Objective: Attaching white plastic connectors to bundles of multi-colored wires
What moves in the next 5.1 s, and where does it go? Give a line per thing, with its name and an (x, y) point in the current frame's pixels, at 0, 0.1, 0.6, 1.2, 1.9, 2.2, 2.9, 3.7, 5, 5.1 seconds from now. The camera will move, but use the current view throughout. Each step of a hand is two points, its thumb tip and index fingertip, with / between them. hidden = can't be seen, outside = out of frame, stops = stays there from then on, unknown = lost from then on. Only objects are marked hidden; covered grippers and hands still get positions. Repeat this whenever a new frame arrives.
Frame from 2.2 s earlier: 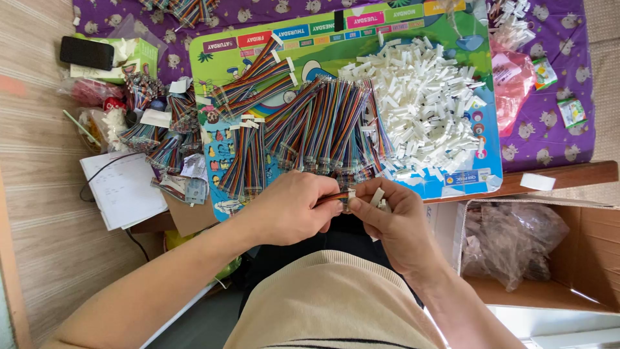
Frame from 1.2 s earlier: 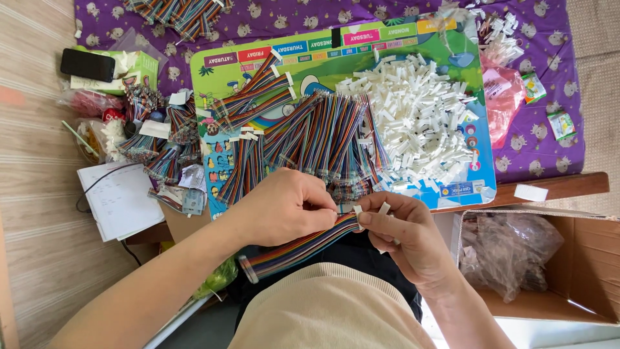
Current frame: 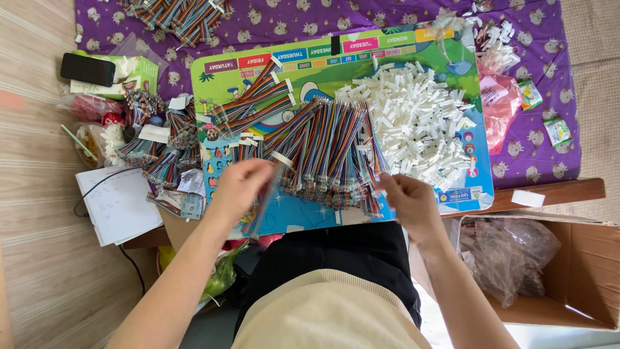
multi-colored wire bundle: (265, 197) (247, 177) (236, 174) (236, 174) (236, 174) (236, 174) (236, 174) (236, 174) hidden hidden
multi-colored wire bundle: hidden (377, 162) (393, 134) (358, 135) (326, 175) (330, 228) (309, 220) (328, 204) (288, 220) (288, 220)
handful of white plastic connectors: hidden hidden hidden (384, 206) (394, 194) (399, 187) (385, 208) (378, 203) (387, 232) (387, 231)
left hand: (271, 172)/(280, 172) (243, 157)/(247, 152) (343, 185)/(351, 173) (376, 187)/(381, 190) (316, 125)/(330, 120) (372, 196)/(367, 211) (346, 193)/(350, 195) (345, 218)/(349, 223) (338, 220)/(338, 228) (336, 217)/(338, 225)
right hand: (381, 177)/(376, 189) (388, 171)/(390, 173) (398, 164)/(405, 177) (360, 201)/(358, 212) (344, 237)/(346, 257) (357, 170)/(352, 181) (396, 183)/(350, 164) (357, 211)/(347, 195) (361, 219)/(355, 209) (358, 217)/(352, 206)

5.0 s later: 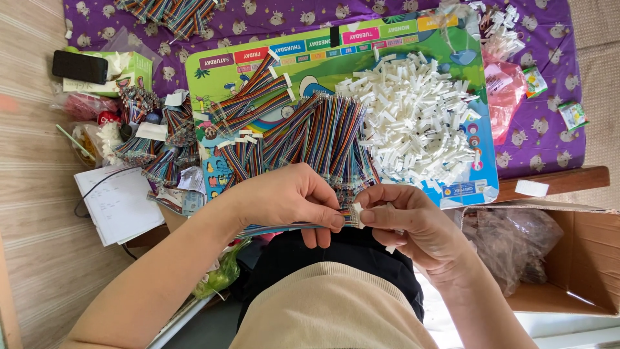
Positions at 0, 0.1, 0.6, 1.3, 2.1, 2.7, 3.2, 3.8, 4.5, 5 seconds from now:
multi-colored wire bundle: (291, 227) (291, 226) (291, 217) (298, 217) (335, 199) (256, 174) (255, 166) stops
multi-colored wire bundle: hidden hidden hidden hidden hidden hidden hidden (365, 162) (347, 165) (345, 178)
handful of white plastic connectors: (392, 233) (392, 232) (387, 212) (383, 211) (384, 207) (371, 232) (349, 210) (387, 233) hidden hidden
left hand: (342, 224)/(342, 231) (340, 220)/(342, 228) (337, 220)/(341, 225) (342, 219)/(345, 230) (341, 203)/(333, 216) (277, 158)/(283, 166) (300, 178)/(306, 169) (358, 190)/(373, 191) (354, 153)/(364, 158) (348, 133)/(361, 135)
right hand: (365, 220)/(359, 209) (363, 218)/(356, 207) (354, 218)/(350, 205) (352, 219)/(351, 211) (352, 207)/(353, 199) (347, 191)/(346, 195) (335, 181)/(322, 191) (367, 204)/(381, 229) (356, 217)/(338, 227) (344, 235)/(326, 237)

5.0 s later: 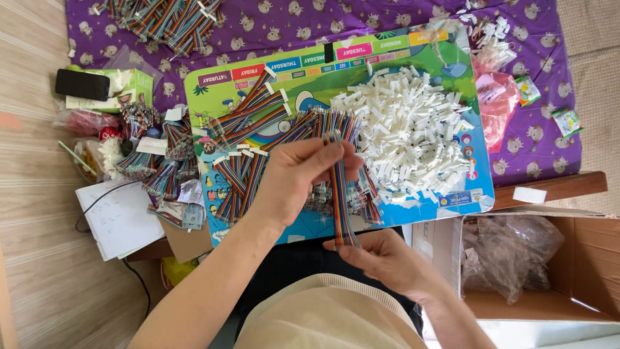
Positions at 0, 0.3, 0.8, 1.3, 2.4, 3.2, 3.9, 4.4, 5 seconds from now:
multi-colored wire bundle: (339, 192) (336, 237) (328, 234) (324, 233) (322, 233) (314, 233) (295, 235) (295, 234) (295, 239)
handful of white plastic connectors: hidden hidden (384, 237) (380, 241) (375, 206) (391, 236) (402, 250) hidden hidden
left hand: (340, 149)/(353, 151) (372, 209)/(375, 211) (365, 210)/(372, 207) (361, 207)/(368, 204) (354, 207)/(361, 212) (352, 222)/(358, 225) (348, 238)/(345, 246) (343, 231)/(343, 242) (344, 237)/(347, 244)
right hand: (340, 248)/(323, 249) (365, 181)/(359, 195) (379, 181)/(365, 202) (386, 184)/(362, 195) (370, 190)/(359, 169) (369, 210)/(355, 203) (369, 233)/(358, 219) (369, 232)/(356, 215) (364, 234)/(355, 220)

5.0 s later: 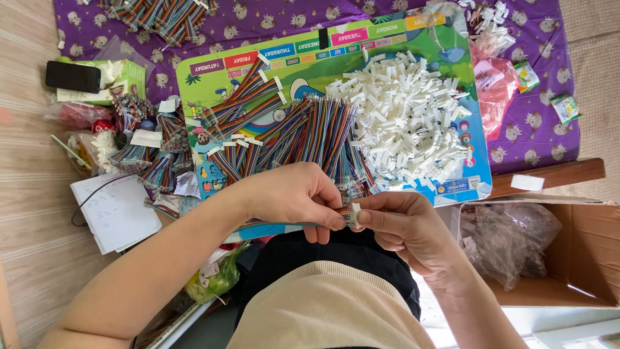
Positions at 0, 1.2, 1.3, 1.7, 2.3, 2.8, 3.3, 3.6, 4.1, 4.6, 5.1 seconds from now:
multi-colored wire bundle: (291, 227) (286, 224) (284, 227) (287, 227) (287, 222) (298, 216) (293, 219) (298, 216) (293, 221) (292, 204) (274, 192)
left hand: (340, 224)/(344, 231) (341, 223)/(341, 235) (341, 227)/(341, 237) (333, 219)/(333, 235) (333, 218)/(328, 241) (333, 217)/(344, 220) (345, 226)/(348, 224) (345, 229)/(341, 227) (340, 218)/(332, 223) (337, 208)/(333, 212) (310, 188)/(306, 196)
right hand: (361, 221)/(351, 207) (353, 221)/(346, 214) (355, 221)/(347, 216) (349, 219)/(348, 211) (349, 216)/(347, 208) (349, 215)/(346, 207) (361, 207)/(356, 199) (362, 206)/(356, 198) (364, 210)/(359, 202) (365, 204)/(359, 198) (351, 195)/(345, 193)

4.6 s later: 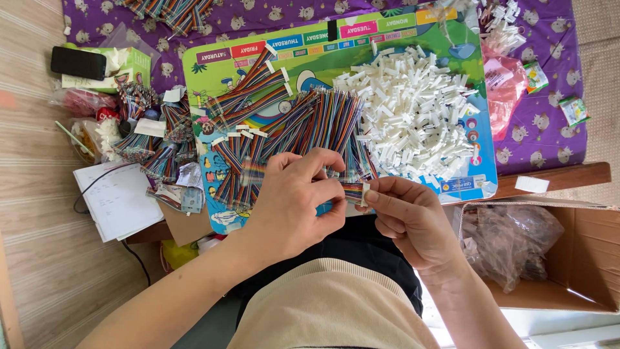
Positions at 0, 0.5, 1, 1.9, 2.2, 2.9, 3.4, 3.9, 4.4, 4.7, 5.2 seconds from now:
multi-colored wire bundle: (305, 184) (285, 180) (254, 152) stops
multi-colored wire bundle: hidden hidden hidden (320, 129) (336, 137) (334, 138) (342, 145) (321, 167) (329, 219) (324, 219) (319, 216)
handful of white plastic connectors: hidden hidden (379, 200) (348, 187) (367, 193) hidden hidden hidden hidden hidden hidden
left hand: (343, 199)/(338, 204) (315, 180)/(311, 188) (315, 170)/(304, 167) (317, 153)/(310, 161) (338, 174)/(334, 180) (335, 175)/(337, 165) (355, 190)/(360, 183) (324, 140)/(337, 143) (366, 188)/(361, 201) (359, 188)/(362, 192) (352, 185)/(356, 194)
right hand: (370, 198)/(365, 191) (357, 188)/(351, 186) (366, 175)/(353, 179) (337, 152)/(320, 163) (358, 159)/(343, 176) (349, 164)/(338, 177) (349, 204)/(349, 213) (339, 224)/(339, 235) (363, 161)/(360, 173) (362, 161)/(354, 174) (363, 166)/(356, 170)

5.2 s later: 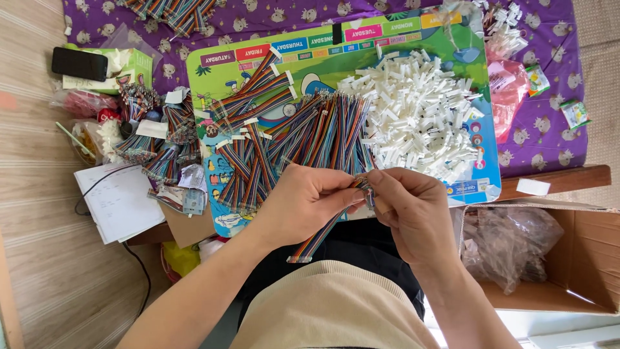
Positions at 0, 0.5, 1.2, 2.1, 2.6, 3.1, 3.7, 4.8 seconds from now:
multi-colored wire bundle: (327, 223) (331, 237) (323, 235) (321, 223) (310, 219) (315, 225) (313, 229) (299, 240)
handful of white plastic connectors: hidden hidden (388, 215) (385, 205) (383, 200) (385, 209) (388, 220) (388, 238)
left hand: (361, 193)/(365, 201) (364, 205)/(369, 212) (359, 202)/(364, 200) (358, 191)/(362, 193) (349, 191)/(355, 191) (352, 199)/(358, 199) (353, 203)/(359, 203) (352, 239)/(352, 243)
right hand: (371, 174)/(364, 177) (367, 181)/(361, 192) (381, 169)/(357, 193) (363, 163)/(347, 189) (371, 196)/(366, 167) (371, 192)/(361, 194) (370, 193)/(362, 194) (367, 220)/(356, 210)

